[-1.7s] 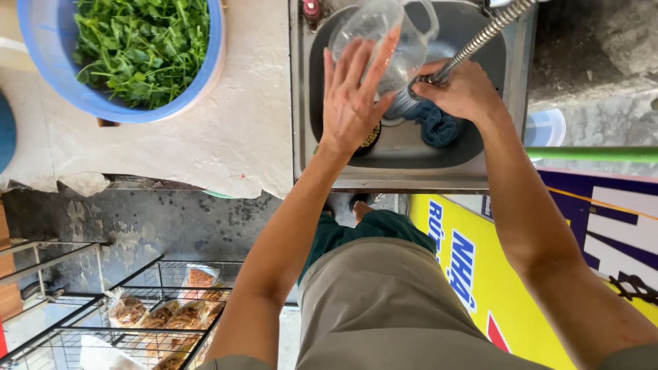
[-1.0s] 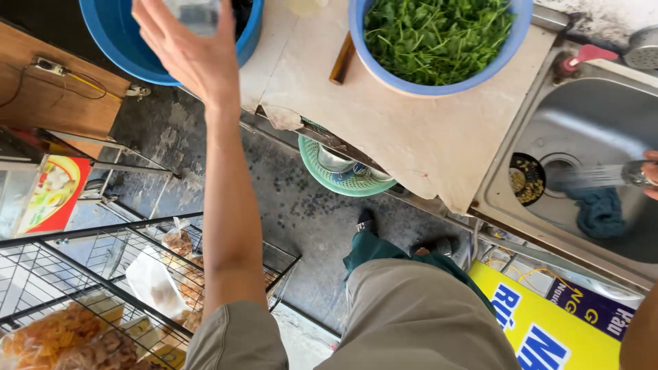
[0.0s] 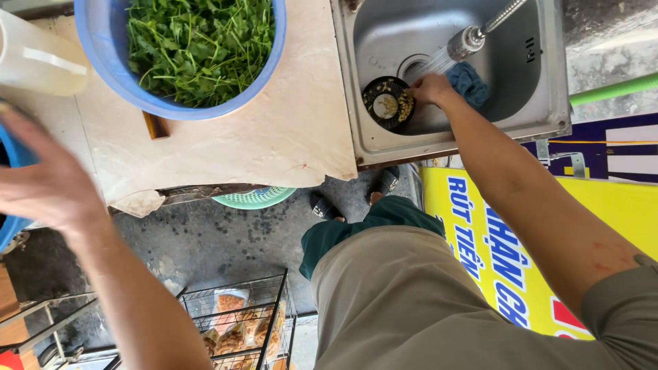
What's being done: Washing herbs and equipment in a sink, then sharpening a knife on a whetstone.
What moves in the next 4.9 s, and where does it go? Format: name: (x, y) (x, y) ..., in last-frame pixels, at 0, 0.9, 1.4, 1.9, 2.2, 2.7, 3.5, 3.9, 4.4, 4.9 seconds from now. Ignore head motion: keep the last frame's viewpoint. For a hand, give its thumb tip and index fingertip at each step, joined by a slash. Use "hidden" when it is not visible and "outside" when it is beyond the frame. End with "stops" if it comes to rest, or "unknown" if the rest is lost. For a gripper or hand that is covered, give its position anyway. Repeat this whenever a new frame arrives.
black slotted ring strainer: (388, 103) (430, 58) (444, 64) (420, 52) (423, 45) (410, 54) (405, 78) (414, 67) (407, 48) (406, 54)
blue dishcloth: (468, 84) (468, 84) (468, 84) (468, 84) (468, 84) (468, 84) (448, 91) (406, 71) (405, 81) (443, 87)
right hand: (407, 95)/(414, 88) (454, 73)/(457, 61) (480, 39)/(482, 21) (474, 29)/(476, 16) (474, 39)/(472, 26) (468, 53)/(471, 30) (451, 82)/(442, 80) (415, 66)/(407, 50) (415, 84)/(415, 77) (455, 79)/(453, 83)

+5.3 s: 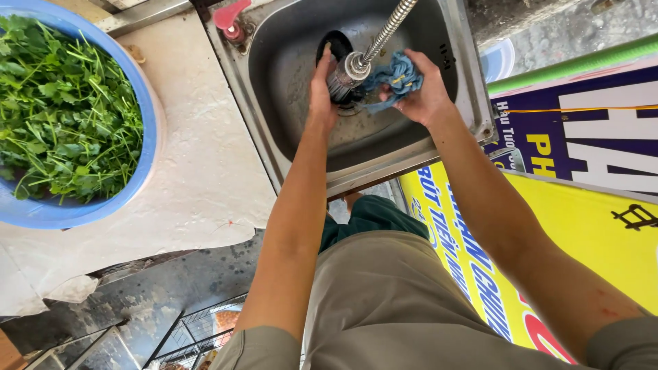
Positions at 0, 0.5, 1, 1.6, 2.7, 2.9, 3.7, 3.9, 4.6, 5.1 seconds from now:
black slotted ring strainer: (337, 64) (320, 80) (327, 98) (319, 89) (315, 89) (324, 92) (339, 124) (345, 121) (337, 114) (345, 110)
blue dishcloth: (396, 78) (368, 103) (346, 82) hidden (380, 111) stops
left hand: (325, 54)/(330, 49) (293, 63)/(305, 57) (304, 85)/(342, 82) (304, 81)/(323, 79) (338, 90)/(302, 72) (349, 112)/(329, 84) (315, 90)/(325, 107) (317, 87)/(331, 99) (305, 85)/(317, 92) (322, 83)/(327, 87)
right hand: (408, 51)/(390, 65) (361, 97)/(359, 88) (319, 73)/(327, 65) (340, 89)/(345, 79) (352, 89)/(347, 91) (344, 78)/(341, 81) (337, 91)/(332, 89) (346, 90)/(340, 88) (341, 87)/(337, 81) (353, 78)/(346, 74)

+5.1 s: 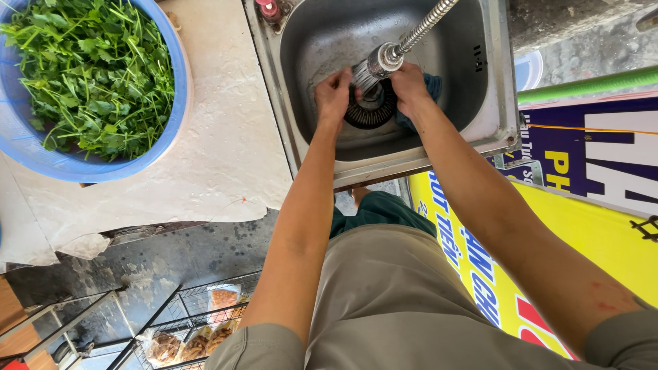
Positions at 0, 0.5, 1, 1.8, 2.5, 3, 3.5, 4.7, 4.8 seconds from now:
black slotted ring strainer: (369, 101) (358, 98) (337, 69) (339, 70) (343, 67) (360, 81) (330, 78) (357, 76) (360, 78)
flexible chrome faucet sprayer: (386, 60) (386, 60) (386, 60) (386, 60) (386, 60) (386, 60) (379, 50) (366, 62) (363, 52)
left hand: (349, 70)/(354, 75) (333, 69)/(341, 79) (307, 82)/(315, 79) (321, 60)/(327, 72) (311, 71)/(318, 70) (319, 61)/(347, 66) (299, 65)/(312, 71) (313, 59)/(339, 64) (316, 61)/(344, 66)
right hand: (381, 69)/(375, 64) (372, 70)/(366, 60) (367, 79)/(361, 75) (370, 73)/(369, 65) (364, 73)/(362, 68) (375, 100)/(367, 86) (379, 50)/(381, 39) (373, 58)/(370, 48) (366, 50)/(364, 41)

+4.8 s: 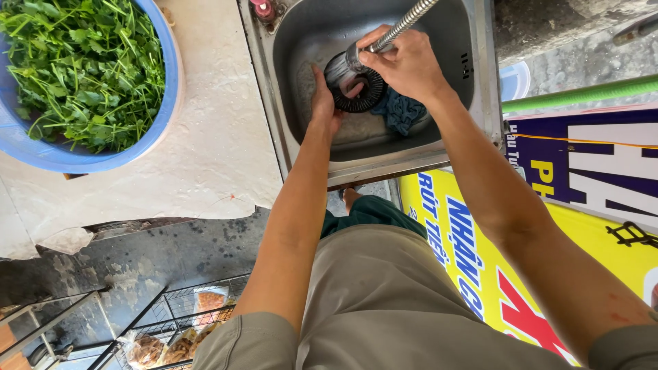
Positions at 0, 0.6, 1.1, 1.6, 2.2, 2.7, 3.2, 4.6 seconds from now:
black slotted ring strainer: (355, 83) (326, 36) (222, 88) outside hidden hidden hidden hidden
blue dishcloth: (401, 111) (401, 111) (401, 111) (401, 111) (388, 103) (345, 76) (345, 91) (315, 71)
flexible chrome faucet sprayer: (358, 58) (375, 52) (378, 61) stops
left hand: (312, 66)/(340, 71) (351, 57)/(313, 22) (261, 122)/(211, 75) outside outside (314, 86)/(317, 78) (325, 72)/(339, 74) (329, 47)/(309, 45)
right hand: (361, 56)/(359, 47) (370, 69)/(369, 41) (340, 106)/(337, 93) (301, 126)/(298, 112) (390, 121)/(401, 86) (367, 52)/(351, 56) (336, 67)/(336, 68) (343, 50)/(312, 53)

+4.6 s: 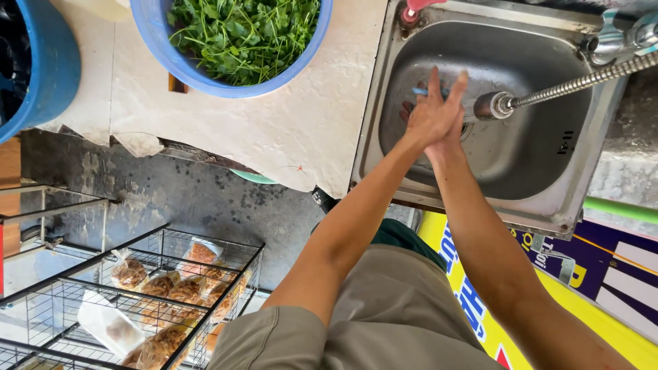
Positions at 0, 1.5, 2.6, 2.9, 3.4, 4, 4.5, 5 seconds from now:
blue dishcloth: (424, 95) (452, 84) (367, 32) (334, 12) stops
blue colander of green herbs: (232, 18) (232, 18) (232, 18) (210, 14) (202, 4) outside (248, 30) (246, 36)
left hand: (452, 80)/(427, 70) (461, 112)/(429, 87) (205, 87)/(223, 90) (181, 71)/(189, 72) (170, 63)/(179, 64) (167, 79)/(176, 67) (198, 106)/(179, 97) (186, 96)/(182, 101)
right hand: (459, 88)/(429, 78) (446, 78)/(445, 70) unknown

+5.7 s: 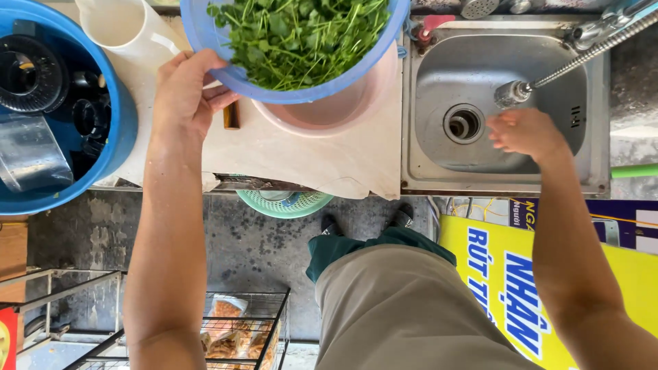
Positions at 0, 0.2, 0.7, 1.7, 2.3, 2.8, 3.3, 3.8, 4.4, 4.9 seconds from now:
blue colander of green herbs: (296, 21) (294, 20) (320, 18) (486, 64) (489, 69) (469, 77) (308, 31) (297, 6) outside outside
pink plastic basin: (327, 82) (327, 82) (394, 97) (624, 158) (612, 156) (503, 142) (313, 50) hidden hidden (150, 66)
wooden-handled kitchen knife: (230, 109) (230, 109) (230, 109) (230, 109) (230, 109) (230, 109) (230, 109) (230, 109) (183, 28) outside
left hand: (217, 60)/(216, 57) (206, 47)/(206, 43) (237, 40)/(236, 34) (411, 76)/(401, 73) (408, 86)/(401, 83) (372, 91)/(367, 87) (264, 79)/(254, 80) (234, 95)/(213, 95) (221, 86)/(217, 96) (0, 131)/(60, 118)
right hand: (492, 117)/(492, 123) (410, 95)/(406, 101) (467, 109)/(465, 111) outside outside (589, 143)/(577, 148) (381, 71)/(373, 65) (366, 36)/(358, 40) (318, 123)/(312, 132) (9, 126)/(23, 133)

